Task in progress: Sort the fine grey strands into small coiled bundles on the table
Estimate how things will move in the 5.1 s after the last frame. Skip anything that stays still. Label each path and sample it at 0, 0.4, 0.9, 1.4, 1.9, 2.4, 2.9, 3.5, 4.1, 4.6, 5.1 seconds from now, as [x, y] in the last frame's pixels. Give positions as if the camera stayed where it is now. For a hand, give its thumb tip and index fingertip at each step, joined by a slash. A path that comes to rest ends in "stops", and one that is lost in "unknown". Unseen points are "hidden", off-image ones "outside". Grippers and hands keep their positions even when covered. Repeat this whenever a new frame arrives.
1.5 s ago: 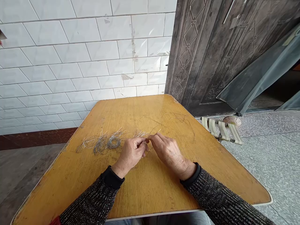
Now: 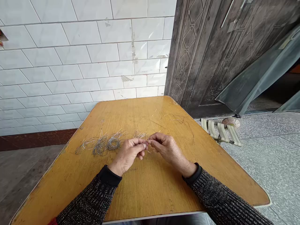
thin pale wire strand: [147, 141] [148, 142] [147, 137] [145, 136] [143, 138] [147, 137] [148, 140] [150, 143] [151, 145] [154, 150] [153, 144]
left hand: [148, 145]/[149, 147] [148, 146]/[147, 146] [147, 143]/[146, 146] [145, 140]/[145, 141] [144, 140]/[144, 142] [146, 141]/[146, 145] [146, 144]/[145, 149] [145, 142]/[149, 143] [149, 148]/[147, 149] [151, 152]/[149, 153] [148, 146]/[145, 145]
right hand: [149, 141]/[149, 146] [148, 141]/[148, 146] [150, 138]/[152, 145] [152, 138]/[151, 142] [150, 142]/[148, 149] [152, 138]/[151, 145] [154, 137]/[156, 145] [152, 137]/[154, 147] [156, 133]/[155, 136] [156, 134]/[156, 133] [159, 133]/[161, 138]

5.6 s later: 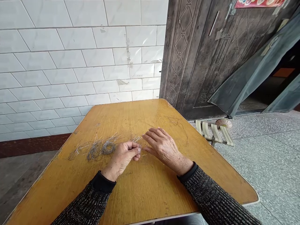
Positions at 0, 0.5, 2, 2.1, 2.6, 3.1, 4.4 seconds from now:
thin pale wire strand: hidden hidden hidden hidden [174, 123] [157, 126] [130, 134]
left hand: [143, 149]/[142, 150] [143, 148]/[140, 148] [131, 136]/[134, 139] [132, 137]/[135, 139] [134, 139]/[138, 142] [137, 141]/[140, 145] [131, 137]/[131, 137]
right hand: [143, 147]/[143, 137] [145, 142]/[145, 136] [156, 144]/[153, 142] [155, 145]/[152, 143] [177, 125]/[174, 127] [160, 128]/[159, 131] [143, 141]/[142, 140]

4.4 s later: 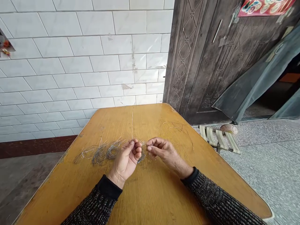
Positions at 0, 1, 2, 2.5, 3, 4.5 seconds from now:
thin pale wire strand: [136, 139] [140, 141] [145, 143] [146, 147] [146, 148] [144, 145]
left hand: [136, 142]/[136, 142] [141, 145]/[142, 145] [142, 148]/[146, 144] [142, 152]/[148, 152] [143, 153]/[149, 155] [143, 148]/[146, 148]

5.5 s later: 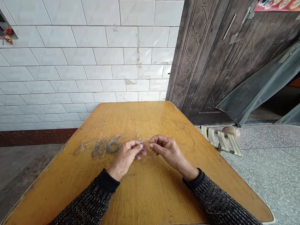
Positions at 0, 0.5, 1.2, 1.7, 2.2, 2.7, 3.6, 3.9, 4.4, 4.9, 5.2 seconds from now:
thin pale wire strand: [147, 144] [149, 148] [145, 144] [143, 147] [144, 148] [147, 145] [146, 143] [146, 144] [151, 150] stops
left hand: [145, 146]/[146, 148] [146, 151]/[147, 152] [144, 150]/[144, 149] [143, 147]/[142, 145] [146, 145]/[144, 147] [143, 144]/[143, 146] [144, 144]/[145, 144] [145, 146]/[144, 147] [149, 153]/[146, 158] [145, 147]/[143, 149] [147, 149]/[145, 153]
right hand: [149, 144]/[150, 145] [150, 144]/[150, 147] [150, 144]/[149, 149] [151, 159]/[148, 153] [145, 156]/[145, 157] [153, 144]/[152, 147] [152, 141]/[151, 146] [153, 139]/[153, 142] [155, 145]/[147, 138] [153, 143]/[151, 135] [153, 143]/[150, 136]

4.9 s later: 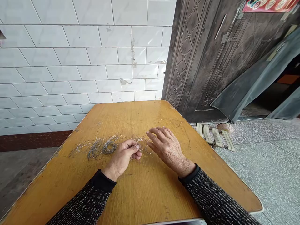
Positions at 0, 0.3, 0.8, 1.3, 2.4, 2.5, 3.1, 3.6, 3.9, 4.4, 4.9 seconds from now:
thin pale wire strand: [146, 148] [146, 148] [145, 149] [144, 149] [144, 147] [144, 147] [147, 146] [146, 146] [146, 146] [149, 140] [144, 143]
left hand: [141, 147]/[140, 149] [143, 149]/[141, 152] [147, 150]/[145, 155] [147, 150]/[146, 155] [145, 148]/[145, 151] [145, 148]/[145, 150] [142, 147]/[144, 146] [142, 148]/[142, 146] [141, 146]/[141, 144] [136, 141]/[137, 140] [137, 141]/[139, 141]
right hand: [149, 142]/[147, 134] [149, 142]/[146, 135] [148, 145]/[144, 146] [146, 146]/[144, 148] [148, 144]/[145, 145] [148, 144]/[145, 146] [151, 139]/[147, 137] [151, 140]/[147, 139] [150, 140]/[147, 140] [155, 134]/[154, 127] [146, 140]/[149, 147]

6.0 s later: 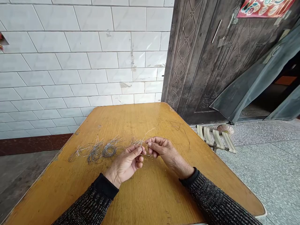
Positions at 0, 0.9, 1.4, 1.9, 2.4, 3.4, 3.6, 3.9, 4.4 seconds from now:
left hand: [143, 149]/[143, 150] [147, 155]/[147, 155] [149, 156]/[148, 156] [148, 154]/[148, 156] [149, 156]/[147, 158] [139, 144]/[142, 145] [138, 143]/[141, 145] [137, 142]/[138, 142] [142, 148]/[142, 153]
right hand: [148, 143]/[146, 145] [150, 142]/[151, 150] [150, 143]/[151, 150] [150, 143]/[152, 149] [149, 144]/[150, 150] [147, 143]/[148, 147] [148, 142]/[150, 147] [153, 137]/[157, 142] [149, 144]/[148, 145]

